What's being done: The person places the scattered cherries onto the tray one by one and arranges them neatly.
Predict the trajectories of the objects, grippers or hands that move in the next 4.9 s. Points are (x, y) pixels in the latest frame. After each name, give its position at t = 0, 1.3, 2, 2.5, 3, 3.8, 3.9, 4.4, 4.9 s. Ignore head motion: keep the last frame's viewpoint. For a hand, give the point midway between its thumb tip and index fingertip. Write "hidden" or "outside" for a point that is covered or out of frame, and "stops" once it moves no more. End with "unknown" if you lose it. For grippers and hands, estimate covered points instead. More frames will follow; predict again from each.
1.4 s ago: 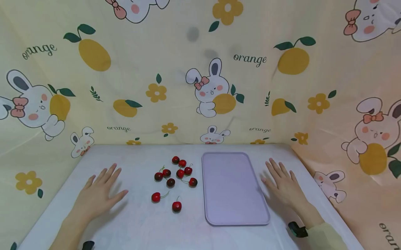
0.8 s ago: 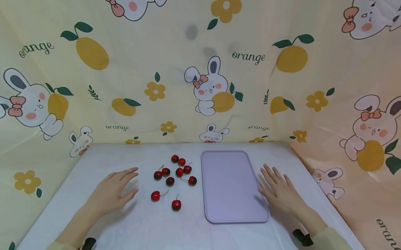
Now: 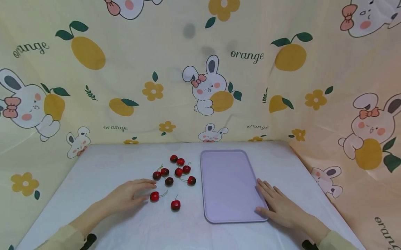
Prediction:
bright red cherry: (154, 197) (155, 197) (154, 197) (153, 190) (162, 181) (188, 163) (191, 163) (204, 162) (205, 162)
left hand: (156, 193) (160, 197) (159, 197) (158, 191) (168, 181) (195, 165) (197, 164) (210, 163) (211, 163)

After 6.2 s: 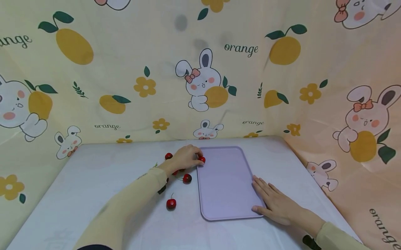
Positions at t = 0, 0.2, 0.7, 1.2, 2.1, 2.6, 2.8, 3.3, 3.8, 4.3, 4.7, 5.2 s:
dark red cherry: (164, 181) (164, 181) (164, 181) (164, 181) (164, 181) (164, 180) (164, 180) (165, 181) (166, 183) (167, 182) (169, 178) (182, 170)
dark red cherry: (160, 170) (160, 170) (160, 170) (160, 170) (160, 170) (160, 170) (160, 170) (164, 169) (168, 165) (168, 165) (168, 165) hidden
left hand: (207, 161) (206, 159) (199, 152) (179, 152) (165, 176) (168, 179) (168, 180) (171, 182) (171, 184) (172, 184) (174, 179) (187, 172)

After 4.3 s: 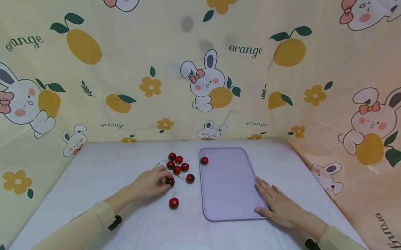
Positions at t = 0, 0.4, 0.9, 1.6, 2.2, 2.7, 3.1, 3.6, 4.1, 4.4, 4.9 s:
dark red cherry: (170, 181) (173, 177) (186, 170) (208, 162) (216, 159) stops
left hand: (175, 183) (177, 179) (190, 172) (211, 163) (220, 160) (220, 160) (219, 160) (218, 160) (217, 158) (212, 157) (199, 156)

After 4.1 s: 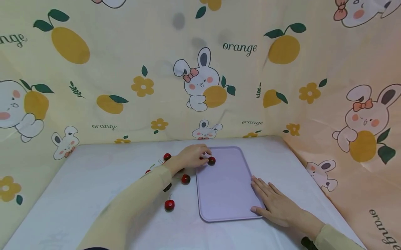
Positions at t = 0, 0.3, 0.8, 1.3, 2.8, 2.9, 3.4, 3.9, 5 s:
dark red cherry: (185, 179) (185, 179) (185, 179) (185, 179) (186, 180) (186, 181) (187, 180) (187, 180) (194, 167)
left hand: (213, 158) (208, 156) (194, 157) (187, 168) (193, 182) (193, 182) (193, 182) (194, 181) (200, 169)

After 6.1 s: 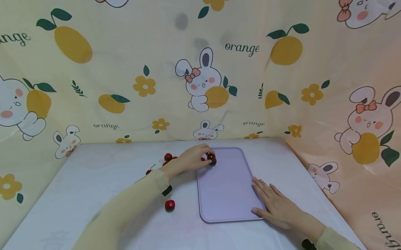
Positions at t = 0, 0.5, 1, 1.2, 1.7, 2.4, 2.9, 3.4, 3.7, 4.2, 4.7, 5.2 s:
dark red cherry: (211, 157) (217, 155) (223, 158) stops
left hand: (217, 158) (223, 157) (229, 159) (229, 160) (229, 161) (229, 160) (227, 155) (216, 156) (207, 161) (191, 165) (183, 169) (181, 172)

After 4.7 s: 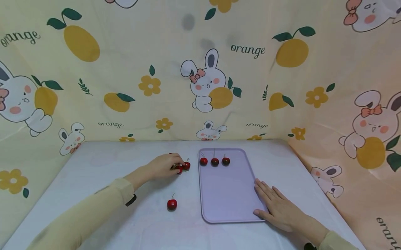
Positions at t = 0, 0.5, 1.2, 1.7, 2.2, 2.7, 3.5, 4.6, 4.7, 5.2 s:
bright red cherry: (179, 169) (179, 171) (179, 173) (180, 174) (182, 173) (191, 170) (214, 161) (237, 152) (237, 152) (238, 157)
left hand: (186, 169) (183, 172) (184, 174) (184, 174) (186, 175) (195, 171) (219, 162) (242, 153) (242, 153) (243, 157)

